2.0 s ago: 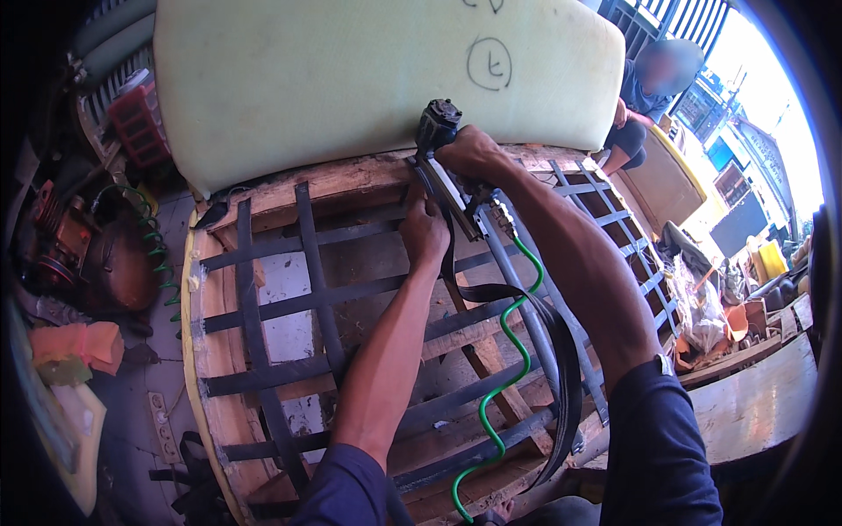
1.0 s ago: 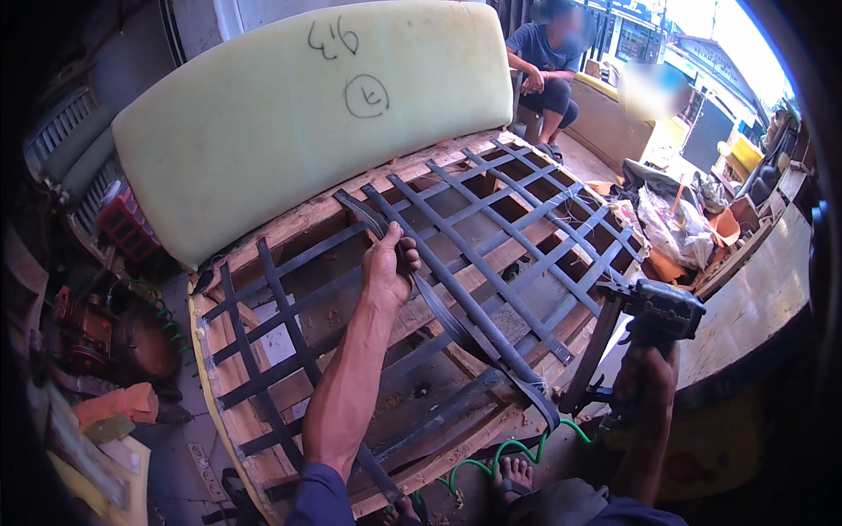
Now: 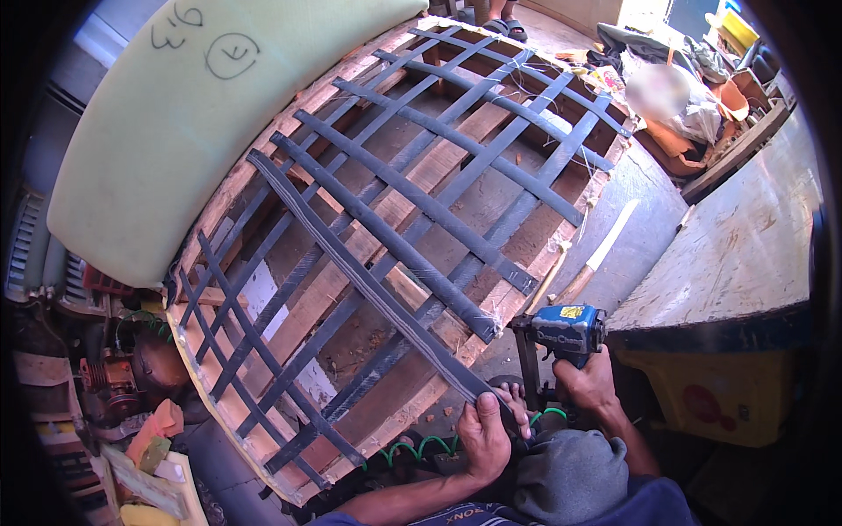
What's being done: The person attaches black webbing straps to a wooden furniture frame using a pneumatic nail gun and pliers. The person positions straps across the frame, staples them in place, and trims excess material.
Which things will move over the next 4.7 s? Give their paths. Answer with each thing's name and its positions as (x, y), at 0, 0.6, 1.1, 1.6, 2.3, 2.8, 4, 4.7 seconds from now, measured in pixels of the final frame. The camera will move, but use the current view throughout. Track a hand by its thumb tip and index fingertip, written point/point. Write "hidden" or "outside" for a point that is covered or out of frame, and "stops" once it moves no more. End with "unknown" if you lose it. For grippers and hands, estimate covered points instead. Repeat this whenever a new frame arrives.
blue pneumatic staple gun: (563, 339) (554, 343) (438, 426) (433, 427) (544, 366) (533, 363) stops
long black webbing strap: (408, 329) (408, 314) (418, 281) (420, 275) (432, 319) (430, 339) (459, 380) (450, 463)
long knife with wooden handle: (593, 263) (593, 263) (593, 263) (593, 263) (593, 263) (595, 258) (405, 349) (599, 252)
left hand: (482, 396)/(505, 401) (491, 369)/(497, 371) (503, 368)/(505, 357) (508, 363)/(512, 350) (499, 377)/(514, 386) (480, 383)/(505, 398) (476, 394)/(493, 414) (472, 479)/(477, 468)
right hand: (561, 363)/(551, 346) (560, 367)/(553, 356) (510, 417)/(515, 400) (518, 419)/(522, 396) (547, 364)/(544, 368) (575, 267)/(600, 264) (491, 379)/(497, 371) (576, 298)/(594, 274)

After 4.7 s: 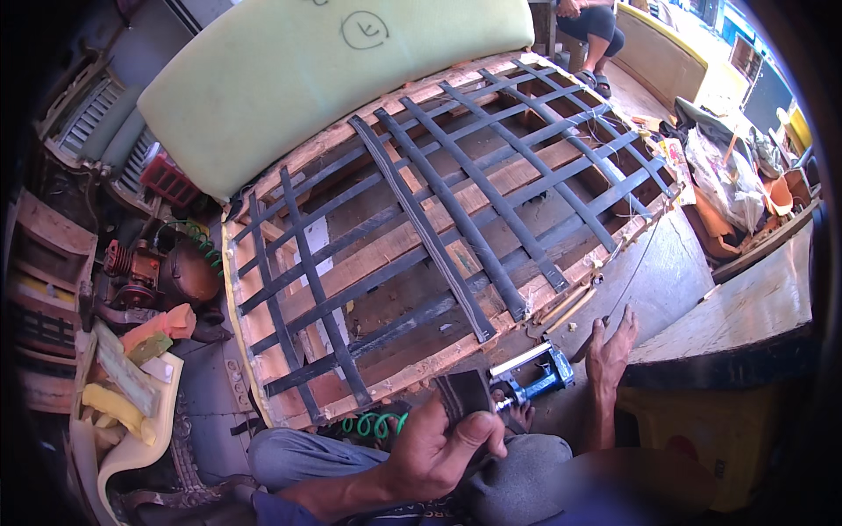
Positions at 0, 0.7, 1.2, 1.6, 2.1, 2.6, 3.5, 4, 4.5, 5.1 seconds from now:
blue pneumatic staple gun: (537, 373) (537, 373) (537, 373) (530, 372) (564, 355) (573, 359) (652, 116) (337, 116) (331, 123) (330, 124)
long black webbing strap: (466, 397) (400, 270) (516, 392) (403, 438) (410, 454) (113, 379) (372, 212) (379, 204) (388, 213) (390, 215)
long knife with wooden handle: (624, 292) (612, 313) stops
left hand: (482, 413)/(485, 412) (413, 252)/(436, 254) (507, 372)/(501, 335) (431, 408)/(436, 396) (368, 483)/(357, 454) unknown
right hand: (595, 322)/(615, 308) (489, 411)/(508, 420) (524, 386)/(511, 397) (528, 389)/(522, 397) (566, 362)/(561, 361) (571, 366)/(572, 366) (658, 144)/(651, 140) (342, 121)/(360, 116) (331, 130)/(350, 128) (335, 129)/(354, 133)

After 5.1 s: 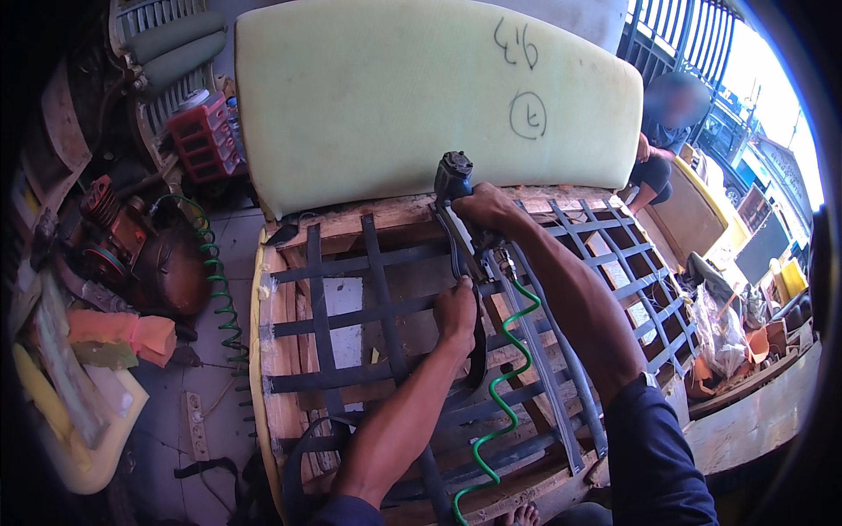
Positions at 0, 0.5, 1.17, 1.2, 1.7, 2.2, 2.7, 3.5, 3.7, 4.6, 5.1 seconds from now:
blue pneumatic staple gun: (457, 197) (476, 203) (698, 462) (690, 463) (678, 459) (675, 485) (613, 510) (591, 503) (586, 506) (591, 508) (601, 507)
long black webbing strap: (475, 322) (476, 322) (455, 474) (476, 485) (513, 472) (499, 448) (516, 423) (514, 424) (519, 421) stops
left hand: (464, 277)/(475, 293) (470, 277)/(478, 290) (440, 514)/outside outside (535, 519)/(538, 521) (521, 494)/(518, 489) (532, 503)/(543, 496) (522, 508)/(536, 498) (525, 505)/(539, 494) (531, 506)/(543, 496) (536, 502)/(545, 491)
right hand: (458, 205)/(470, 218) (479, 217)/(490, 229) (638, 488)/(631, 485) (630, 489)/(624, 487) (613, 492)/(607, 493) (612, 513)/(607, 496) outside/(580, 507) outside/(576, 525) outside/(578, 525) outside/(583, 521) outside/(591, 513)

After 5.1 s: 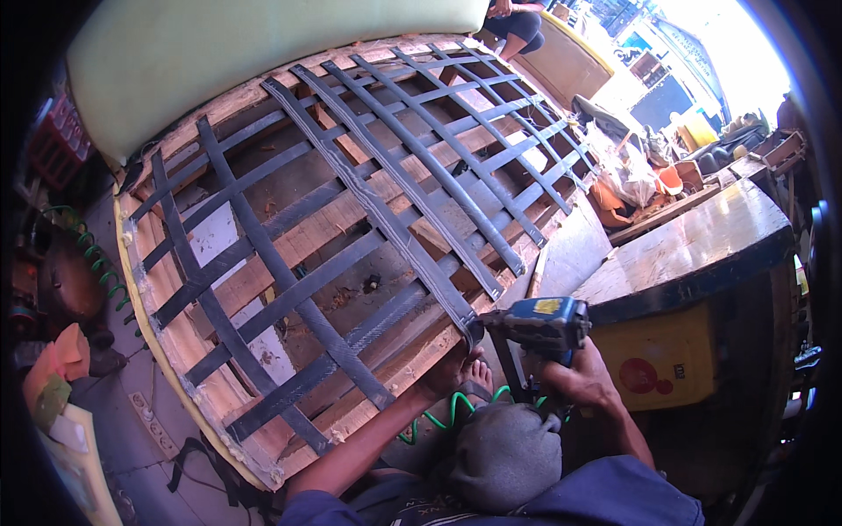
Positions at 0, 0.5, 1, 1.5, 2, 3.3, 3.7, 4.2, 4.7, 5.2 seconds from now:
blue pneumatic staple gun: (539, 329) (497, 348) (498, 342) (498, 342) (498, 342) (498, 342) (492, 348) (673, 183) (240, 54) (236, 67)
long black webbing strap: (421, 263) (444, 312) (463, 314) (473, 347) (470, 352) (329, 137) (265, 243) (293, 240) (295, 222) (302, 219)
long knife with wooden handle: (538, 272) (538, 272) (542, 261) (466, 289) (440, 273) (553, 273) stops
left hand: (475, 351)/(480, 336) (495, 359)/(503, 371) (482, 342)/(499, 354) (485, 357)/(499, 369) (491, 365)/(503, 377) outside (238, 99)/(254, 106) (248, 105)/(261, 109) (252, 103)/(263, 103) (262, 106)/(267, 96)
right hand: (547, 363)/(537, 346) (492, 355)/(498, 364) (521, 282)/(528, 280) (476, 355)/(483, 348) (460, 363)/(466, 345) (519, 325)/(539, 306) (494, 361)/(502, 357) (671, 206)/(661, 208) (252, 67)/(266, 74) (247, 77)/(258, 84)

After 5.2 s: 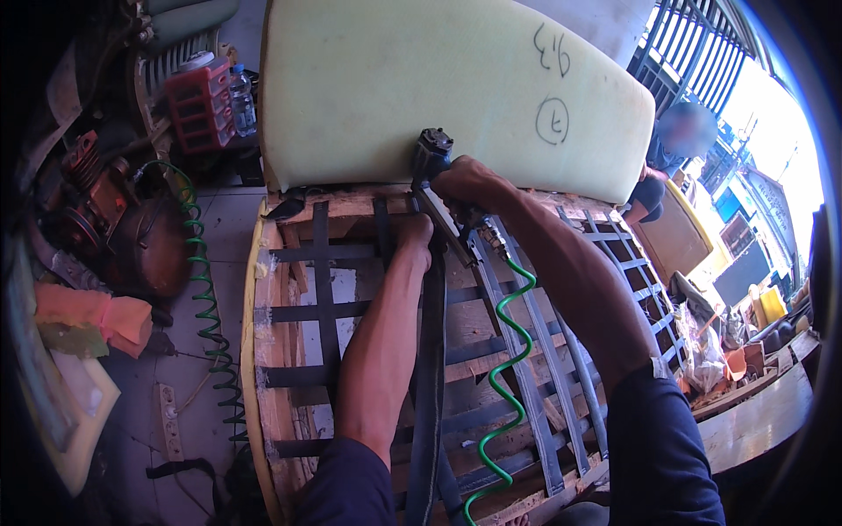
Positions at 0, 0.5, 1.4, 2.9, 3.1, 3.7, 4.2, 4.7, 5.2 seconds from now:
blue pneumatic staple gun: (437, 174) (434, 176) (631, 476) (606, 488) (601, 518) outside outside stops
long black webbing strap: (430, 342) (433, 343) (411, 424) (461, 467) (468, 458) (488, 453) (499, 449) stops
left hand: (432, 215)/(441, 209) (431, 219)/(442, 214) (397, 517)/(378, 500) (486, 516)/(484, 515) (490, 515)/(487, 510) (505, 517)/(506, 508) (512, 524)/(515, 514) (517, 523)/(519, 514) (512, 518)/(516, 509)
right hand: (440, 188)/(446, 199) (436, 194)/(447, 202) (616, 503)/(611, 476) (591, 514)/(583, 505) outside/(579, 523) outside outside outside outside

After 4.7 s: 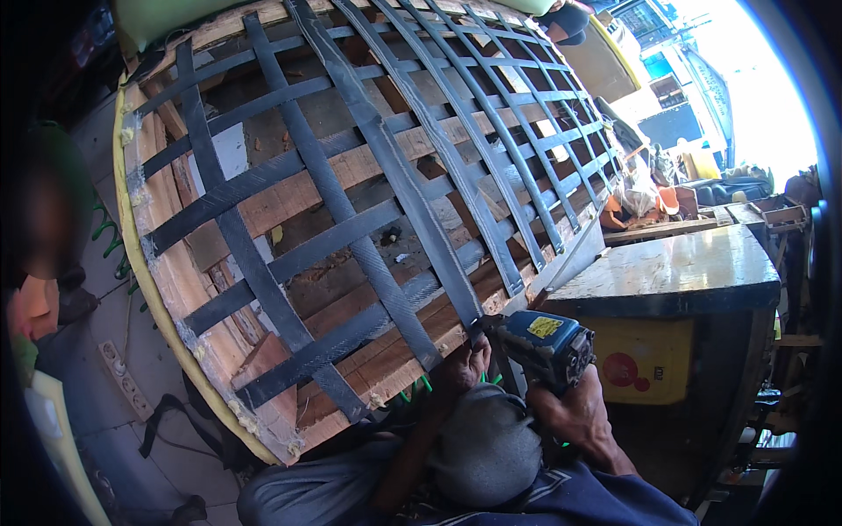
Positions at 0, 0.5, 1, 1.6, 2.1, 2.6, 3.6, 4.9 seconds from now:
blue pneumatic staple gun: (539, 348) (537, 356) (555, 333) (540, 332) (540, 332) (540, 332) (540, 332) (746, 105)
long black webbing strap: (441, 256) (441, 257) (433, 274) (426, 311) (446, 334) (440, 345) (490, 446) (262, 211)
long knife with wooden handle: (566, 259) (566, 259) (566, 259) (566, 255) (530, 238) (392, 308) (551, 262) hidden
left hand: (481, 342)/(480, 331) (474, 337)/(475, 326) (473, 334)/(472, 330) (468, 352)/(463, 359) (476, 353)/(479, 367) (465, 362)/(463, 375) (500, 471)/(485, 463) (227, 26)/(232, 39)
right hand: (540, 386)/(529, 351) (531, 393)/(525, 365) (543, 344)/(541, 347) (523, 298)/(547, 287) (500, 325)/(493, 321) (441, 352)/(438, 337) (518, 295)/(536, 285) (697, 130)/(682, 127)

